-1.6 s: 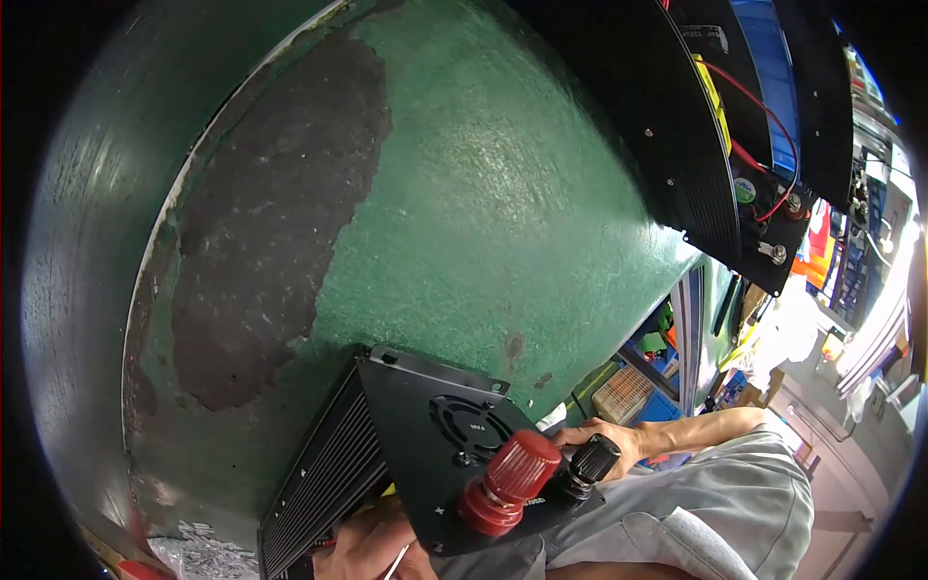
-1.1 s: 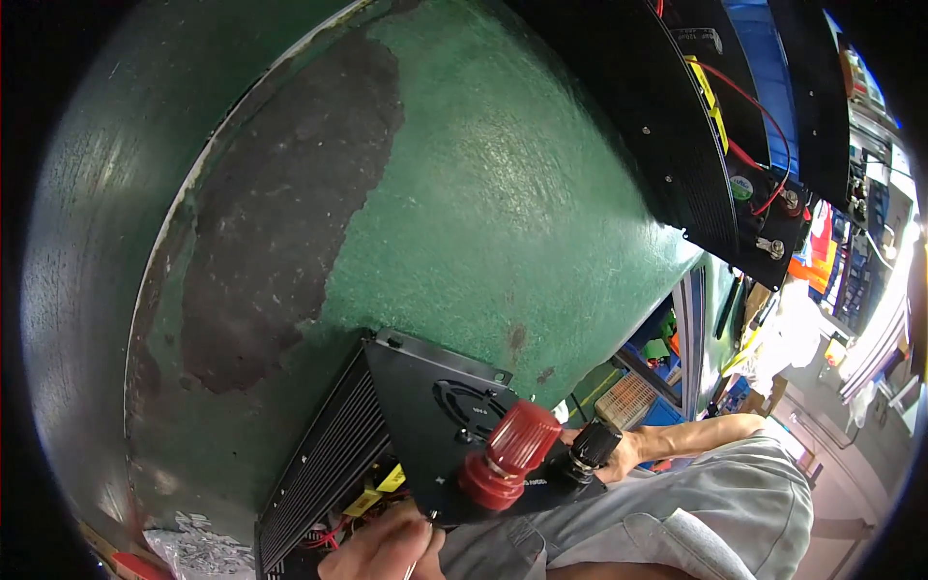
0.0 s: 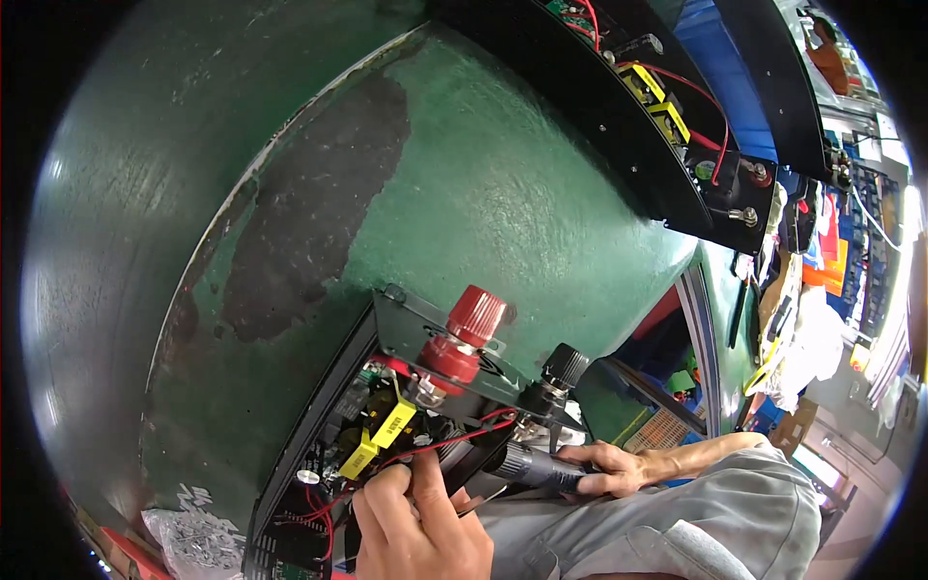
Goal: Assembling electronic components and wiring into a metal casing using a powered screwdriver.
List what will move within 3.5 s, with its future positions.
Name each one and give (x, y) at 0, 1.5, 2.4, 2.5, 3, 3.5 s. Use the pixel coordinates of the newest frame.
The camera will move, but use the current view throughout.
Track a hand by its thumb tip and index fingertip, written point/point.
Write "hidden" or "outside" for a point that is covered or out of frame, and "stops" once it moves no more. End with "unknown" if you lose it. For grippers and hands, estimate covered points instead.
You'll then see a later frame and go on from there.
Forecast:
black inverter casing with circuit board: (384, 435) (352, 432) stops
black electric screwdriver: (536, 470) (607, 253) (618, 264) stops
metal tweezers: (478, 502) hidden hidden hidden hidden (349, 547)
small metal clip: hidden hidden (242, 542) (251, 541) (313, 528) (438, 483)
left hand: (443, 492)/(424, 456) (272, 574)/(266, 571) (241, 544)/(233, 545) (265, 574)/(257, 571) outside/(391, 558) (370, 547)/(337, 522)
right hand: (570, 492)/(547, 477) (613, 372)/(593, 369) (473, 487)/(479, 503) (460, 523)/(461, 531) (456, 505)/(453, 499) (458, 481)/(432, 468)

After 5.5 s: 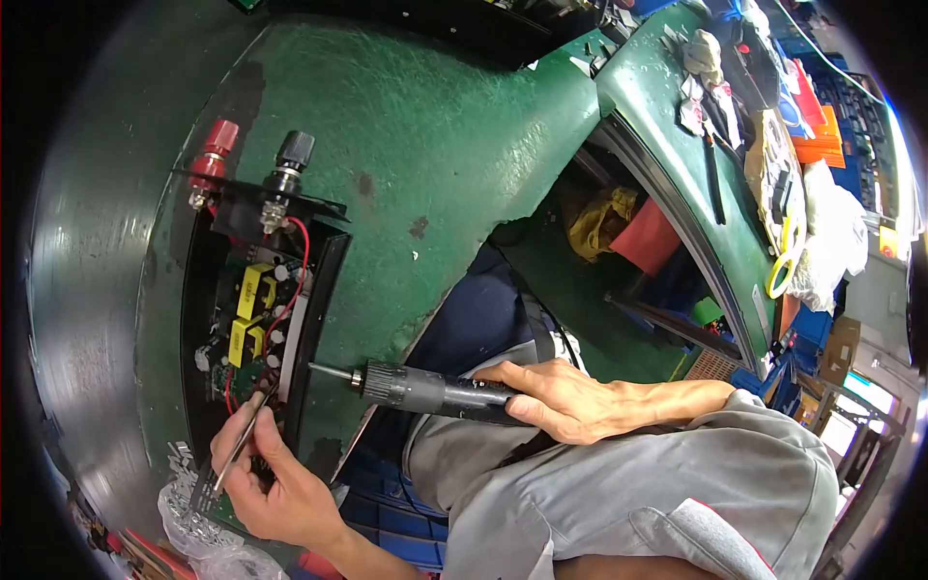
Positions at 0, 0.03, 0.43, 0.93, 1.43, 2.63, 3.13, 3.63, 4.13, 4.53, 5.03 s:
black inverter casing with circuit board: (254, 333) (254, 333) (254, 333) (254, 333) (254, 333) (254, 333) (284, 351) (294, 339) (305, 327) (363, 304) (351, 312)
black electric screwdriver: (435, 394) (433, 393) (467, 400) (475, 402) (476, 405) (479, 407) (477, 412) (475, 407) (535, 186) (414, 94) (414, 94)
metal tweezers: (244, 439) (242, 438) (260, 447) (280, 464) (271, 463) hidden (323, 432) (326, 415) hidden hidden hidden
left hand: (247, 420)/(233, 409) (246, 420)/(231, 407) (269, 416)/(263, 418) (284, 431)/(265, 426) (286, 421)/(263, 418) (216, 507)/(228, 464) (311, 419)/(290, 389) (317, 408)/(288, 379) (242, 569)/(244, 557) (291, 504)/(270, 512) (287, 507)/(264, 518)
right hand: (500, 415)/(477, 380) (500, 409)/(475, 379) (505, 360)/(479, 427) (522, 364)/(503, 432) (530, 375)/(511, 423) (530, 437)/(505, 414) (526, 395)/(502, 420) (509, 378)/(489, 454) (554, 297)/(550, 215) (446, 247)/(420, 217) (385, 295)/(366, 289)

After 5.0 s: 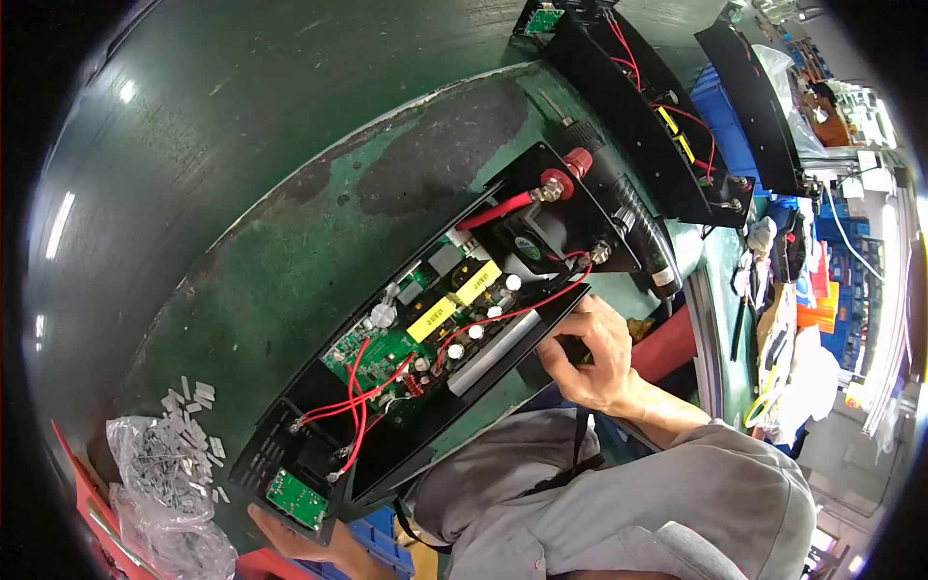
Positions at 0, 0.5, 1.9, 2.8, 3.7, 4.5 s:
black inverter casing with circuit board: (423, 336) (411, 331) (477, 330) (616, 320) (501, 288) (467, 311)
metal tweezers: hidden hidden (399, 363) hidden (593, 326) (548, 307)
left hand: (277, 496)/(244, 499) (179, 455)/(171, 424) (384, 366)/(399, 336) (636, 513)/(561, 362) (424, 316)/(429, 289) (407, 329)/(395, 315)
right hand: (537, 340)/(545, 331) (527, 335)/(538, 332) (567, 419)/(551, 413) (539, 508)/(533, 476) (605, 352)/(620, 338) (580, 342)/(579, 301)

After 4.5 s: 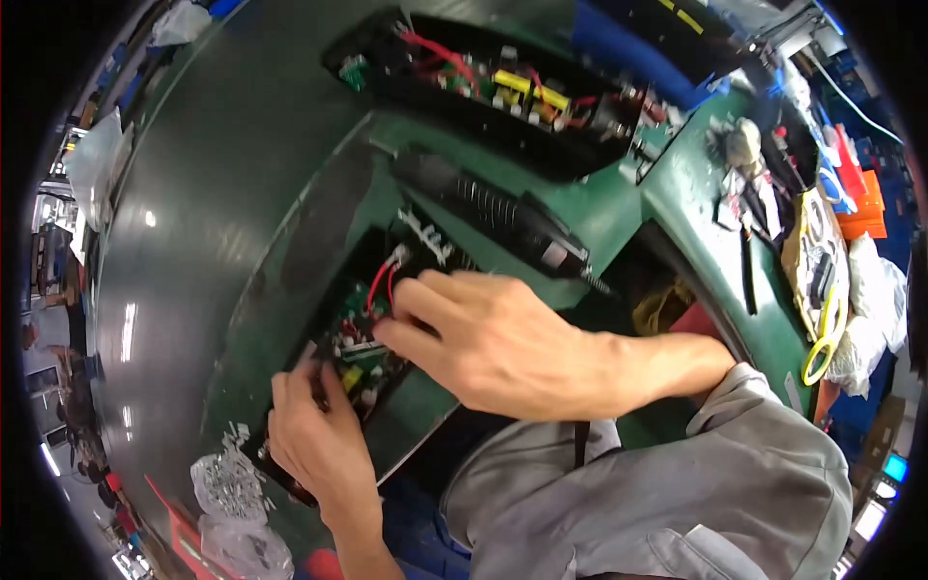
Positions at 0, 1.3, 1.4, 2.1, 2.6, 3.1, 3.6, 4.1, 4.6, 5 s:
black inverter casing with circuit board: (355, 355) (362, 367) (361, 368) (356, 372) stops
left hand: (322, 376)/(312, 369) (299, 372)/(276, 344) (304, 373)/(280, 344) (309, 367)/(288, 338) stops
right hand: (423, 366)/(396, 334) (379, 357)/(373, 344) (379, 359)/(372, 345) (376, 356)/(372, 338) (378, 362)/(371, 343) (376, 359)/(369, 340) stops

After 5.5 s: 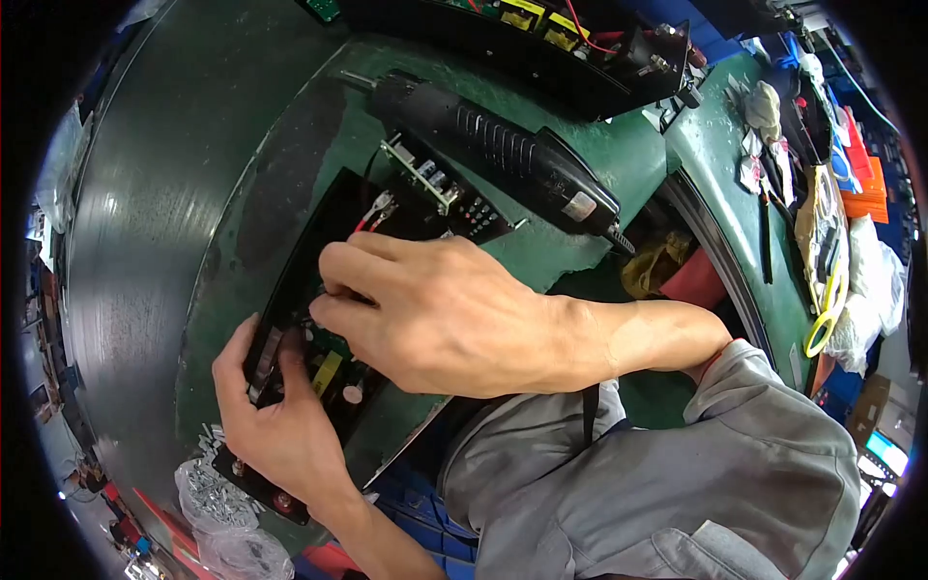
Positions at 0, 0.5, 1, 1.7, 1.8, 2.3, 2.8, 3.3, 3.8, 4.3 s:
black inverter casing with circuit board: (334, 355) (331, 353) (330, 356) (443, 311) (440, 310) (420, 357) (335, 385) (361, 347) (334, 345) (333, 344)
small white and red glue tube: hidden hidden hidden (773, 187) (773, 187) (773, 187) (765, 181) (720, 250) (302, 318) (303, 318)
left hand: (278, 345)/(250, 322) (276, 351)/(248, 318) (276, 347)/(249, 319) (279, 335)/(246, 323) (276, 335)/(245, 322) (276, 337)/(249, 327) (275, 350)/(246, 323) (268, 364)/(242, 338) stops
right hand: (359, 334)/(340, 308) (352, 336)/(339, 309) (361, 335)/(341, 310) (621, 156)/(624, 128) (678, 159)/(684, 134) (777, 159)/(792, 154) (737, 172)/(748, 153) (661, 256)/(674, 209) (356, 359)/(332, 319) (356, 379)/(330, 319)

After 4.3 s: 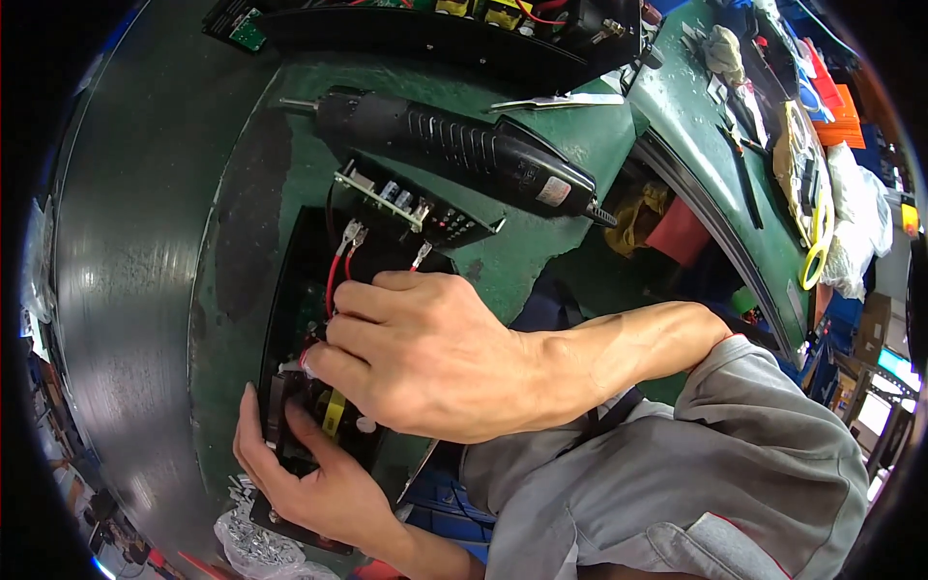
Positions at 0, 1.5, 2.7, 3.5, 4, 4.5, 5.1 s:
black inverter casing with circuit board: (336, 389) (264, 433) (99, 461) stops
black inverter casing with circuit board: (442, 32) (442, 32) (423, 4) outside (293, 421) (298, 367) (300, 369)
black electric screwdriver: (457, 146) (457, 146) (457, 146) (457, 146) (463, 135) (449, 116) (449, 116)
small white and red glue tube: (300, 362) hidden (755, 99) hidden hidden hidden hidden
left hand: (280, 409)/(247, 391) (340, 457)/(208, 404) (359, 0)/(347, 94) (230, 1)/(276, 70) (238, 432)/(242, 478) (215, 520)/(197, 500) (309, 516)/(288, 499)
right hand: (366, 406)/(327, 356) (705, 120)/(702, 101) (722, 90)/(723, 89) (698, 117)/(707, 92) (540, 182)/(547, 119) (416, 264)/(396, 230) (396, 272)/(380, 206)

